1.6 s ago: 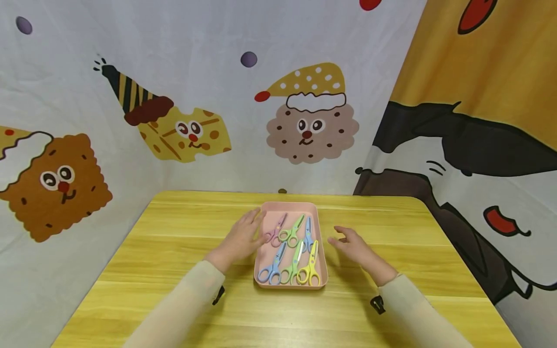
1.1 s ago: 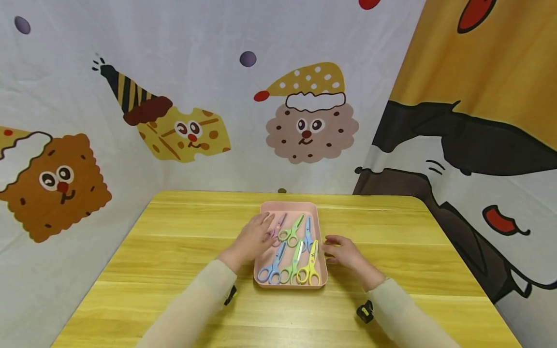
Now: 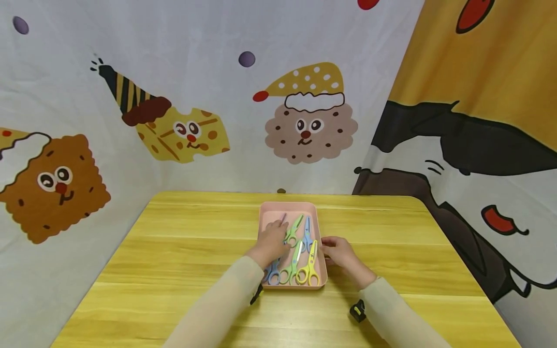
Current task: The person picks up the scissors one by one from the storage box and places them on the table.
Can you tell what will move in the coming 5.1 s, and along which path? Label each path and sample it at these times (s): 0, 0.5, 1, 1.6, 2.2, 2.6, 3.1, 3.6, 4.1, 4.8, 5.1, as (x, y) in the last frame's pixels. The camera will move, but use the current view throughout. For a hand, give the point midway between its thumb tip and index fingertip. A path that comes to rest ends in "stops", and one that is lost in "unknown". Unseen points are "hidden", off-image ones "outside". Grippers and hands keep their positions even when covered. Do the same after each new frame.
green scissors: (292, 231) (294, 231) (293, 231) (294, 231) (292, 231) (289, 228) (285, 226) (281, 223) (276, 218) (266, 214) (261, 213)
left hand: (292, 233) (293, 239) (294, 240) (294, 240) (295, 246) (290, 242) (287, 236) (282, 235) (277, 229) (268, 221) (264, 219)

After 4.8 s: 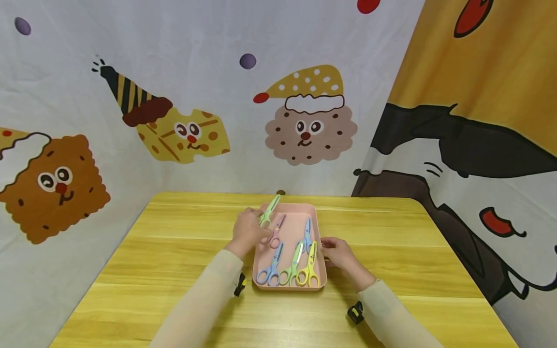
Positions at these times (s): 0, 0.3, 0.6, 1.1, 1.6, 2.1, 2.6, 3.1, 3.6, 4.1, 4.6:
green scissors: (266, 215) (261, 214) (257, 213) (251, 213) (244, 215) (240, 219) (238, 222) (237, 225) stops
left hand: (268, 222) (263, 220) (259, 222) (254, 222) (246, 223) (242, 227) (239, 230) (237, 232) (238, 234) stops

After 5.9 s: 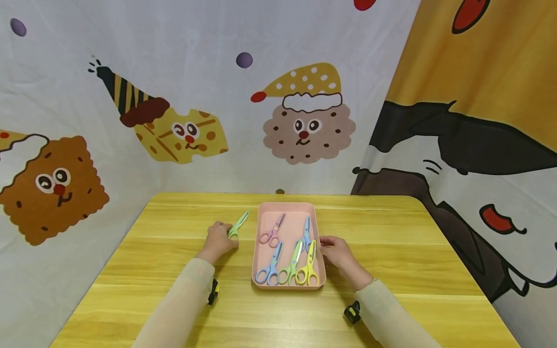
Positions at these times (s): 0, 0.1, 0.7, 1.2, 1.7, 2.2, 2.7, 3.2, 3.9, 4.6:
left hand: (235, 235) (235, 235) (237, 228) (250, 222) (267, 225) (277, 228) (287, 229) (284, 232) (278, 244) (281, 241)

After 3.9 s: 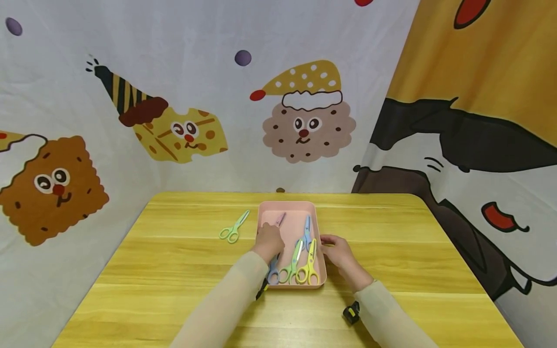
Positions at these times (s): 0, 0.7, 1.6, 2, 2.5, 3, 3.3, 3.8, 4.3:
pink scissors: (278, 223) (282, 228) (281, 228) (281, 225) (281, 221) (277, 218) (274, 213) (268, 210) (262, 208)
left hand: (279, 243) (281, 241) (282, 236) (281, 233) (280, 229) (278, 223) (273, 223) (268, 221) (261, 221)

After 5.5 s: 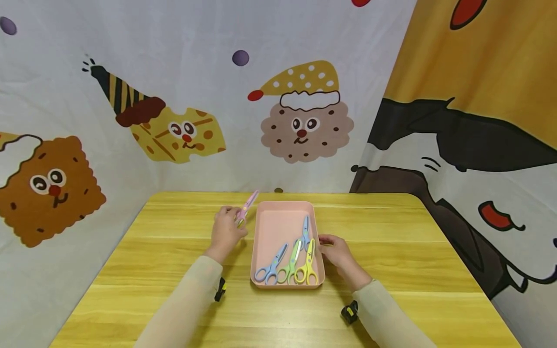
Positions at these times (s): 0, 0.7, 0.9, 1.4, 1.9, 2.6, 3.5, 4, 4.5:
pink scissors: (243, 211) (235, 211) (233, 212) (226, 214) (219, 215) (213, 218) (214, 223) stops
left hand: (243, 221) (235, 223) (232, 223) (225, 223) (218, 225) (212, 228) (211, 232) stops

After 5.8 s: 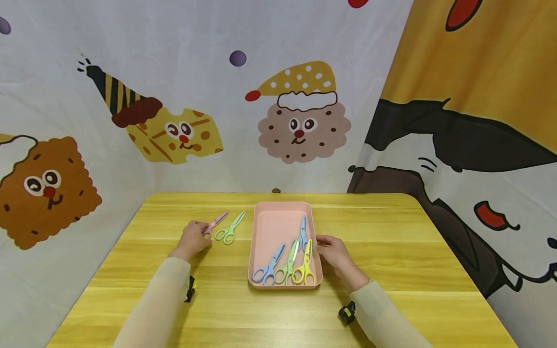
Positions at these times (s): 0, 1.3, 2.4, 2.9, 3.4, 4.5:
left hand: (209, 233) (222, 215) (261, 220) (275, 226) (286, 233) (310, 255)

